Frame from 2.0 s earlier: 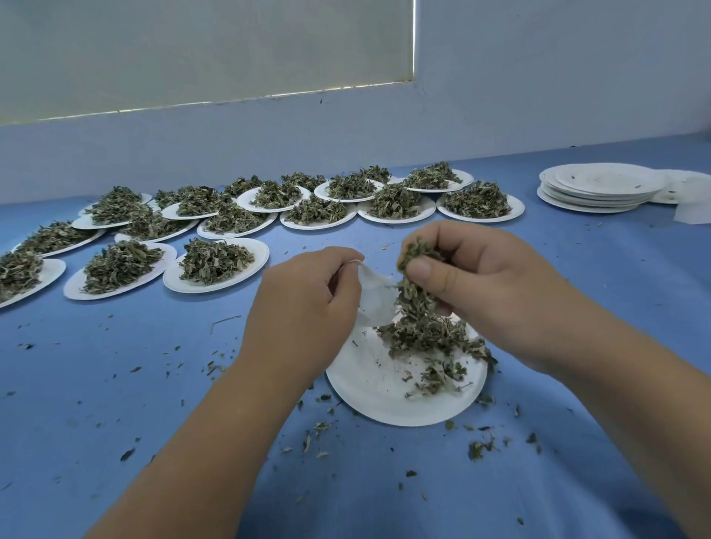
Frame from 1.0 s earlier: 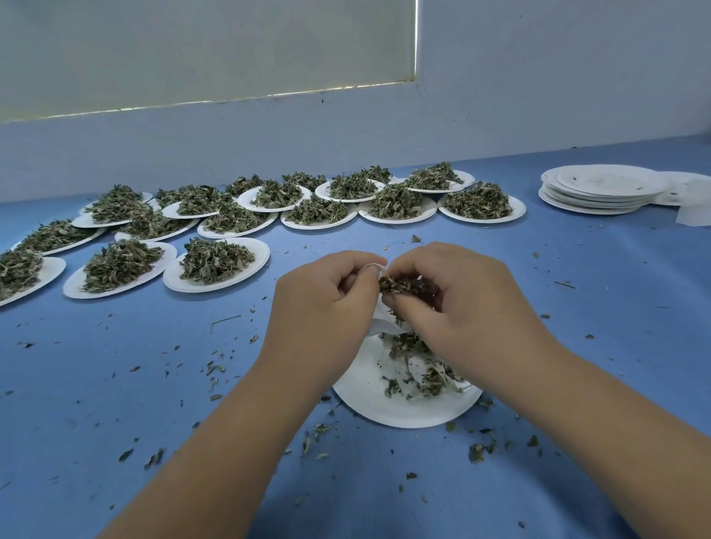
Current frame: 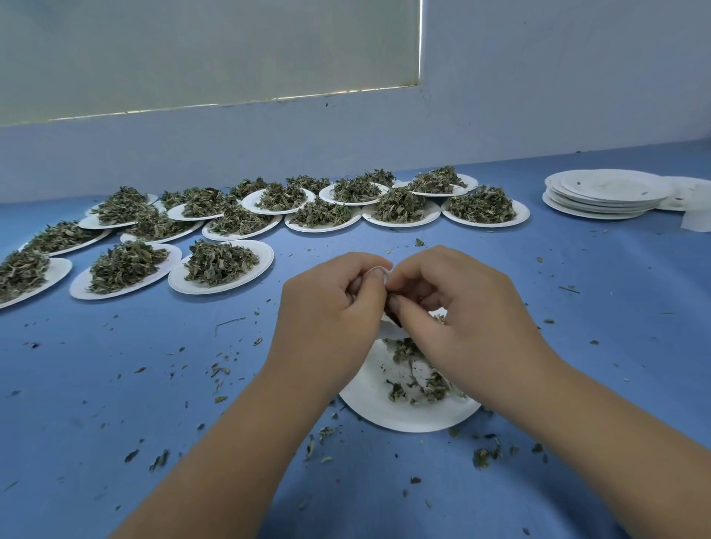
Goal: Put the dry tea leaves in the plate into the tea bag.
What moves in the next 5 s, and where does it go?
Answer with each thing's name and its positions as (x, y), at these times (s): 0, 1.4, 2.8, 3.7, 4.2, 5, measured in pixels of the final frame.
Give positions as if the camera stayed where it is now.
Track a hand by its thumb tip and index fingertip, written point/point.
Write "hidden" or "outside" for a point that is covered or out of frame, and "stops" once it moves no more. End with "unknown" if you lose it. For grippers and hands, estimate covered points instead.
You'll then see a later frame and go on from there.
white fabric tea bag: (389, 322) (380, 299) (355, 289) stops
dry tea leaves: (418, 371) (418, 371) (418, 371) (436, 354) (437, 354) (426, 360)
left hand: (374, 271)/(398, 271) (363, 258)/(386, 261) (327, 240)/(354, 242) (327, 242)/(352, 239) (329, 244)/(353, 241) (330, 244)/(357, 243)
right hand: (390, 301)/(381, 291) (406, 331)/(379, 337) (480, 374)/(498, 363) (467, 349)/(472, 359) (466, 339)/(446, 339) (454, 377)/(435, 356)

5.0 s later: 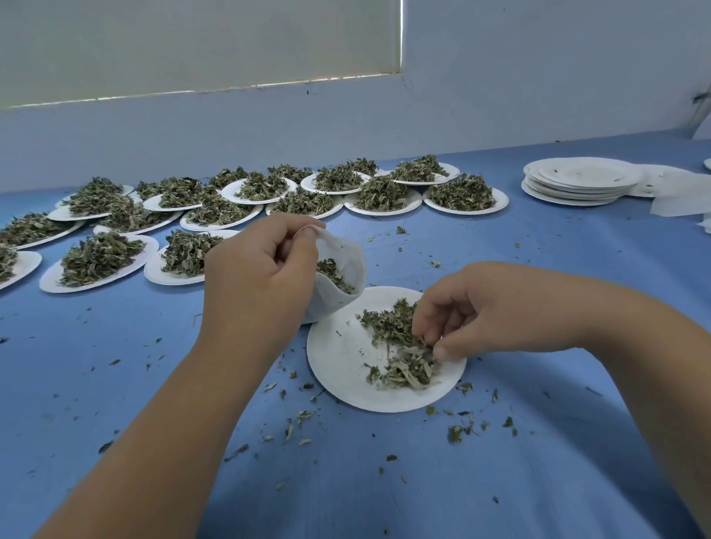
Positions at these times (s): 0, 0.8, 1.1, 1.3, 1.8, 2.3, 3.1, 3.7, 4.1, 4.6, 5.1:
white fabric tea bag: (336, 275) (326, 265) (318, 254) (336, 270) (362, 295) (380, 314) (379, 305) (377, 311) (365, 284) (370, 291) (341, 274)
dry tea leaves: (400, 340) (395, 340) (392, 341) (394, 339) (402, 324) (395, 324) (397, 340) stops
left hand: (305, 228)/(331, 227) (290, 220)/(313, 215) (281, 217)/(296, 206) (304, 232)/(316, 226) (342, 256)/(353, 248) (371, 272)/(379, 277) (370, 268)/(390, 268) (362, 260)/(384, 260) (340, 241)/(364, 244) (347, 246)/(371, 246) (315, 228)/(336, 229)
right hand: (429, 357)/(411, 338) (391, 369)/(366, 339) (407, 354)/(425, 359) (407, 351)/(415, 360) (399, 322)/(395, 317) (386, 309)/(388, 314) (372, 309)/(366, 291) (373, 294)/(369, 288) (420, 262)/(374, 252) (407, 300)/(355, 309) (432, 346)/(361, 318)

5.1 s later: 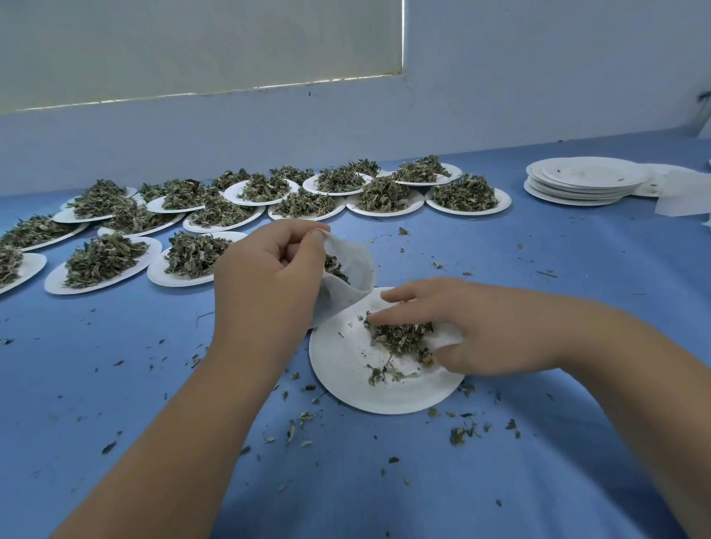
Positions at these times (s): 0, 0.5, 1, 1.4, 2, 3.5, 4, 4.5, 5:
white fabric tea bag: (342, 276) (346, 276) (349, 277) (343, 271) (342, 270) (388, 308) (387, 308) (384, 303) (383, 300)
dry tea leaves: (401, 339) (399, 339) (400, 348) (401, 341) (400, 311) (410, 291) (397, 287) (405, 373) (405, 373)
left hand: (316, 230)/(338, 230) (320, 232)/(342, 232) (322, 233)/(343, 234) (313, 228)/(337, 232) (312, 235)/(319, 230) (380, 270)/(406, 275) (372, 264)/(401, 267) (369, 257)/(394, 257) (364, 254)/(389, 254)
right hand: (434, 348)/(362, 320) (417, 345)/(357, 336) (405, 343)/(368, 343) (406, 335)/(386, 347) (397, 314)/(378, 300) (378, 294)/(390, 287) (373, 295)/(367, 285) (376, 287)/(378, 299) (376, 291)/(356, 293)

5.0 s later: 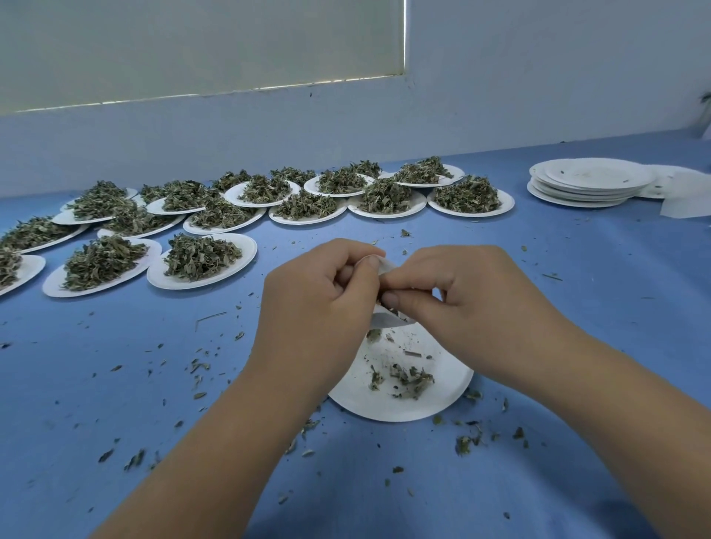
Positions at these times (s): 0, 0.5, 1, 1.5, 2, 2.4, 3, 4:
white fabric tea bag: (387, 304) (397, 288) (382, 305) (375, 272) (374, 272) (316, 258) (322, 260) (332, 266)
left hand: (367, 257)/(393, 258) (375, 261)/(402, 262) (362, 257)/(388, 260) (348, 242)/(368, 251) (355, 247)/(375, 256) (283, 213)/(302, 225) (287, 221)/(307, 223) (301, 228)/(320, 231)
right hand: (379, 296)/(359, 297) (370, 286)/(396, 266) (381, 281)/(369, 277) (354, 288)/(352, 271) (338, 264)/(358, 267) (383, 288)/(363, 297) (385, 331)/(348, 331) (418, 346)/(377, 374)

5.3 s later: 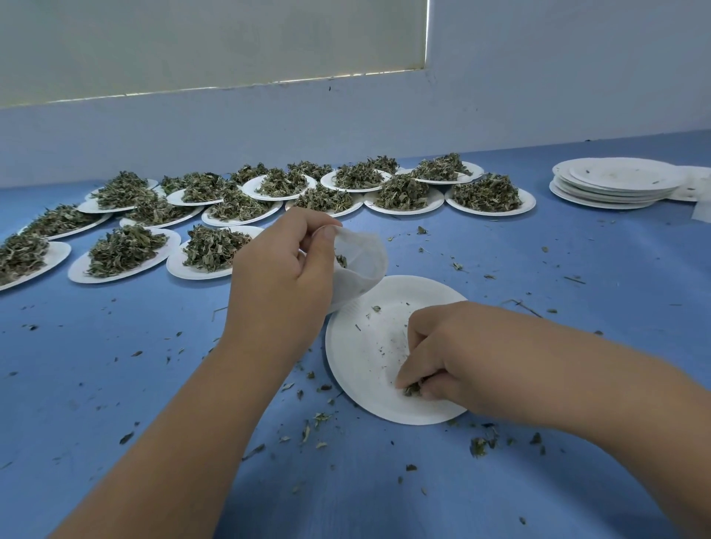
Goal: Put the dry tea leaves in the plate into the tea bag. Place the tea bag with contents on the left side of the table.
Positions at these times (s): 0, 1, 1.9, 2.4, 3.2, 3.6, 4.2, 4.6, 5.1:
white fabric tea bag: (355, 264) (379, 276) (371, 280) (374, 281) (384, 258) (411, 283) outside outside outside
dry tea leaves: (412, 388) hidden (375, 276) (375, 273) (374, 269) (388, 299) hidden hidden hidden
left hand: (325, 227)/(345, 231) (352, 238)/(369, 243) (357, 238)/(382, 242) (365, 244)/(390, 246) (352, 228)/(378, 227) (363, 244)/(396, 221) outside outside outside
right hand: (411, 374)/(374, 378) (422, 292)/(414, 290) (436, 287)/(381, 281) (409, 328)/(396, 337) (380, 309)/(354, 295) (355, 329)/(358, 321) outside outside outside

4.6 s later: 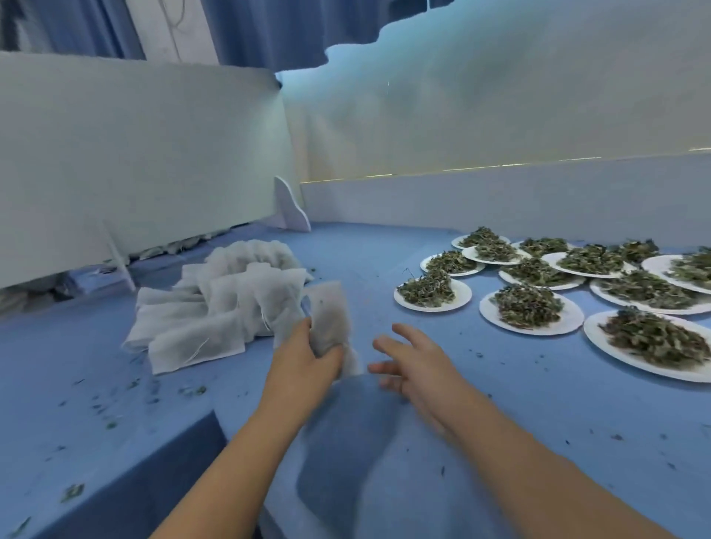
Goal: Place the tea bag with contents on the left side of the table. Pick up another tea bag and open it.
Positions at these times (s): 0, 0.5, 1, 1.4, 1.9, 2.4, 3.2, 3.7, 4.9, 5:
white fabric tea bag: (330, 325) (282, 304) (295, 311) (295, 311) hidden hidden hidden hidden hidden hidden
left hand: (339, 344)/(329, 335) (284, 313)/(259, 307) (435, 322)/(444, 315) outside outside outside outside outside outside outside
right hand: (374, 340)/(386, 324) (393, 335)/(386, 339) (485, 308)/(464, 318) outside outside unknown

